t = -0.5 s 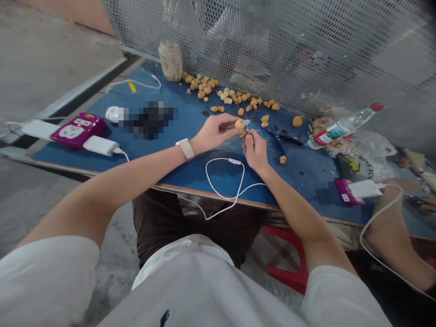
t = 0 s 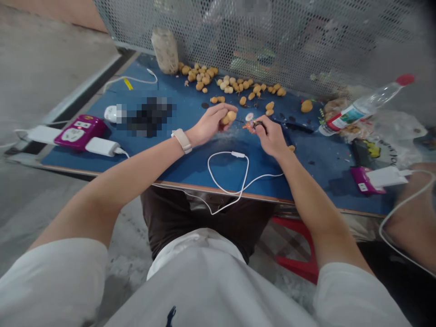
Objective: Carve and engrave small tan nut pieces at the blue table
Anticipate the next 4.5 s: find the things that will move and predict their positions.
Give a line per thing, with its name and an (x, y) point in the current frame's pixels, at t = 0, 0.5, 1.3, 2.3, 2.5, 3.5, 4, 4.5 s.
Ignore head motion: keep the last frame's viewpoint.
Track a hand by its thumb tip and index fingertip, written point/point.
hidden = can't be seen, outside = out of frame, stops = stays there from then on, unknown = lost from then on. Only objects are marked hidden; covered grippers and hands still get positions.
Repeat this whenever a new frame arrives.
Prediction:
small tan gourd-shaped nut: (230, 117) (229, 121) (227, 127) stops
black-handled carving tool: (257, 124) (250, 130) stops
right hand: (255, 124)/(249, 129) (242, 131)/(240, 130) stops

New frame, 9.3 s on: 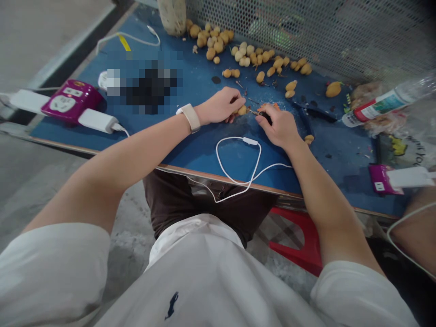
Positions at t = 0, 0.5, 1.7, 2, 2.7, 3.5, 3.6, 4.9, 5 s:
left hand: (246, 102)/(238, 110) (246, 102)/(238, 111) (247, 102)/(237, 111) (241, 103)/(236, 111) (236, 100)/(233, 110) stops

